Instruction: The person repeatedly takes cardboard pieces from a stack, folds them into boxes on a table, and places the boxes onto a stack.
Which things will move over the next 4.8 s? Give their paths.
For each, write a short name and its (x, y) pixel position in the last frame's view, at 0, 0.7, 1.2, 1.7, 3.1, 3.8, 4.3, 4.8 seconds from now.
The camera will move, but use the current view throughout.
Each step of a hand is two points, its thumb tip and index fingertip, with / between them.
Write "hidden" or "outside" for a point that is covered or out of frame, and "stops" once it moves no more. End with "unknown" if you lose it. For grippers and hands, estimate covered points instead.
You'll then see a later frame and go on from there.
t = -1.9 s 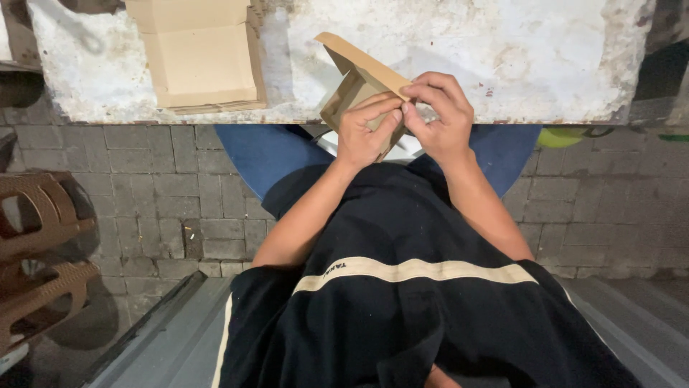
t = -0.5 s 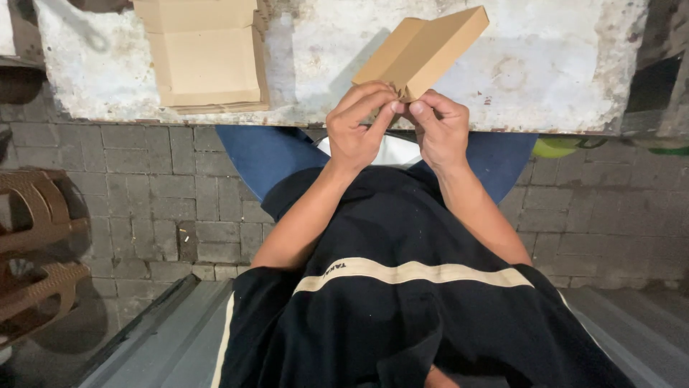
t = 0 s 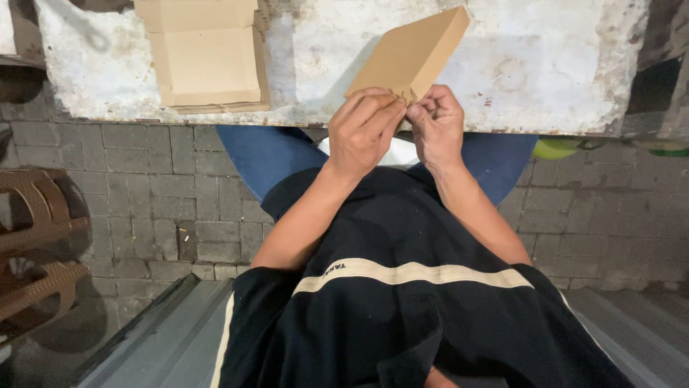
brown cardboard box: (407, 60) (394, 66) (406, 79) (409, 84) (407, 84) (405, 87) stops
left hand: (403, 103)/(405, 105) (394, 102)/(393, 105) (388, 101)/(387, 106) (385, 100)/(385, 103) (385, 100)/(387, 101) (382, 100)/(383, 102) (383, 105)/(383, 109) (380, 105)/(380, 111)
right hand: (410, 106)/(415, 96) (397, 108)/(401, 107) (393, 106)/(397, 105) (392, 106)/(396, 106) (392, 107)/(396, 103) (394, 109)/(394, 105) (389, 108)/(389, 104) (386, 112)/(389, 106)

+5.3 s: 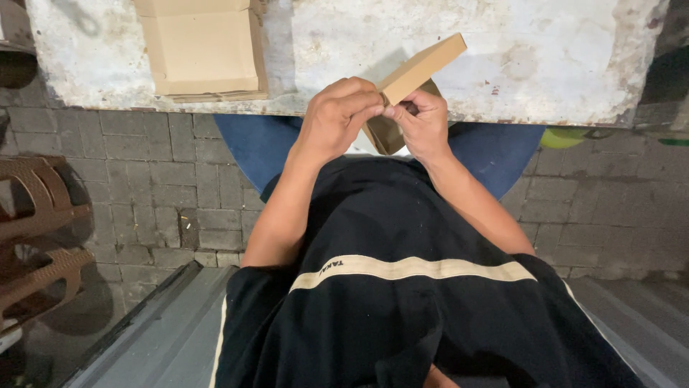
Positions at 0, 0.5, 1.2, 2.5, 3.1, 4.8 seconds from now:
brown cardboard box: (409, 86) (404, 89) (358, 63) (392, 73) (392, 71) hidden
left hand: (379, 101)/(387, 103) (386, 113)/(386, 90) (307, 80)/(299, 65) (365, 117)/(364, 99) (375, 118)/(370, 105) (278, 68)/(255, 54)
right hand: (382, 105)/(386, 99) (387, 103)/(388, 101) (408, 104)/(437, 76) (390, 124)/(394, 80) (388, 117)/(391, 84) unknown

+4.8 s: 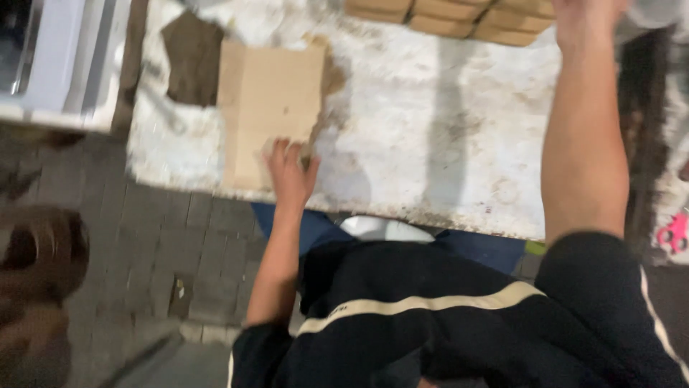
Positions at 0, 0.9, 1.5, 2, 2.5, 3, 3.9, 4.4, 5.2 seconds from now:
brown cardboard box blank: (270, 113) (264, 124) (457, 166) (416, 167) (409, 166) (402, 168) (387, 172) (412, 166) (403, 166)
left hand: (315, 155)/(298, 143) (304, 113)/(308, 118) (400, 184)/(396, 187) (414, 223)/(410, 212) (411, 224)/(406, 228) (418, 214)/(416, 218) (422, 215)/(418, 201) (411, 212)/(424, 185) (367, 188)/(352, 195)

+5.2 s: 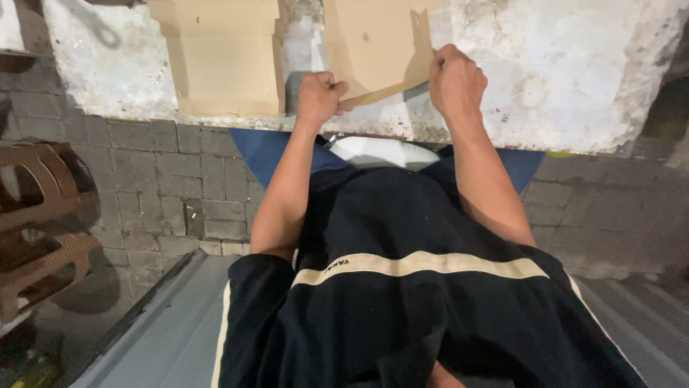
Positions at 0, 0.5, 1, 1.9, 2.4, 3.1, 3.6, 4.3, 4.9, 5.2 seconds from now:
brown cardboard box blank: (379, 45) (409, 49) (432, 51) (419, 54) (418, 44) (381, 54) (367, 56) (368, 53) (374, 59) (404, 60)
left hand: (347, 84)/(328, 95) (367, 102)/(371, 104) (391, 103)/(390, 102) (388, 112)/(377, 109) (383, 94)/(374, 88) (406, 55)/(401, 62) (403, 89)/(403, 87) (409, 94)/(411, 86) (409, 97)/(415, 95) (376, 86)/(367, 80)
right hand: (439, 65)/(443, 62) (399, 108)/(405, 115) (401, 109)/(397, 109) (398, 133)/(386, 99) (455, 66)/(483, 46) (422, 101)/(425, 101) (415, 91)/(414, 93) (414, 88)/(414, 92) (413, 90)/(413, 77) (437, 87)/(439, 76)

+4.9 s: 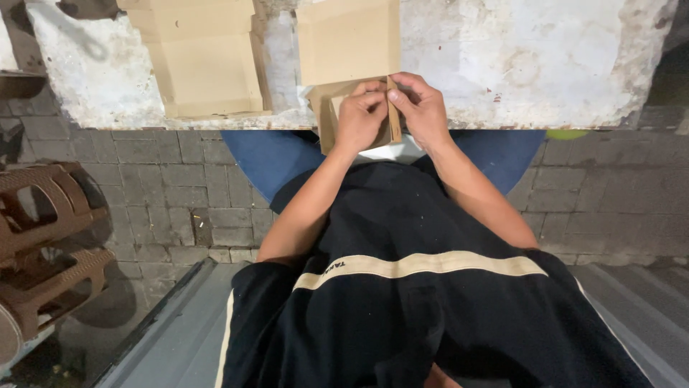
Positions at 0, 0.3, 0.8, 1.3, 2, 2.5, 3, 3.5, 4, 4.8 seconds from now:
brown cardboard box blank: (350, 65) (381, 63) (397, 53) (431, 84) (442, 102) (441, 97) (426, 87) (400, 87) (411, 54) (370, 74)
left hand: (388, 100)/(395, 97) (350, 91)/(341, 87) (392, 96)/(348, 59) (391, 106)/(390, 100) (397, 97)/(398, 100) (401, 106)/(399, 103) (380, 93)/(378, 81) (346, 75)/(361, 63) (357, 68)/(329, 35) (379, 86)/(378, 81)
right hand: (391, 92)/(391, 79) (417, 87)/(418, 76) (427, 82)/(428, 85) (420, 85)/(422, 85) (398, 95)/(403, 80) (399, 96)/(394, 84) (414, 110)/(430, 73) (459, 57)/(444, 46) (435, 72)/(458, 47) (406, 90)/(412, 86)

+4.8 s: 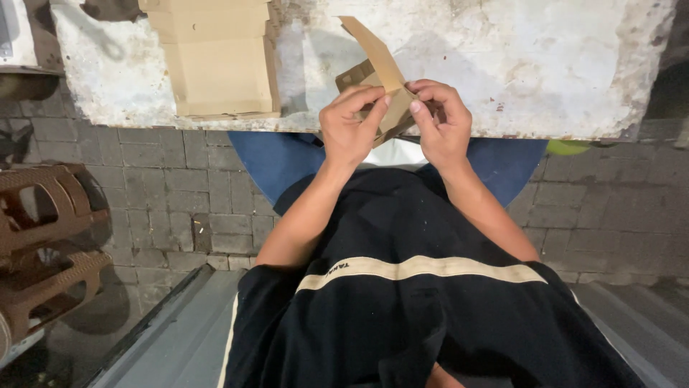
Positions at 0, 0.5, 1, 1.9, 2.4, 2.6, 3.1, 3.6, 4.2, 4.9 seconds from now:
brown cardboard box blank: (379, 86) (370, 85) (365, 82) (414, 112) (405, 114) (401, 115) (409, 106) (408, 108) (407, 111) (394, 104)
left hand: (387, 98)/(387, 93) (402, 102)/(399, 100) (398, 104)/(404, 100) (375, 99)/(380, 92) (386, 99)/(386, 90) (386, 101)/(388, 97) (396, 104)/(396, 97) (395, 102)/(398, 98) (401, 106)/(404, 105) (376, 100)/(375, 104)
right hand: (413, 102)/(419, 99) (413, 100)/(417, 100) (408, 106)/(412, 99) (490, 61)/(487, 49) (418, 93)/(416, 98) (407, 97)/(415, 98) (410, 102)/(409, 104) (409, 102)/(406, 101) (411, 103)/(410, 99) (394, 123)/(393, 95)

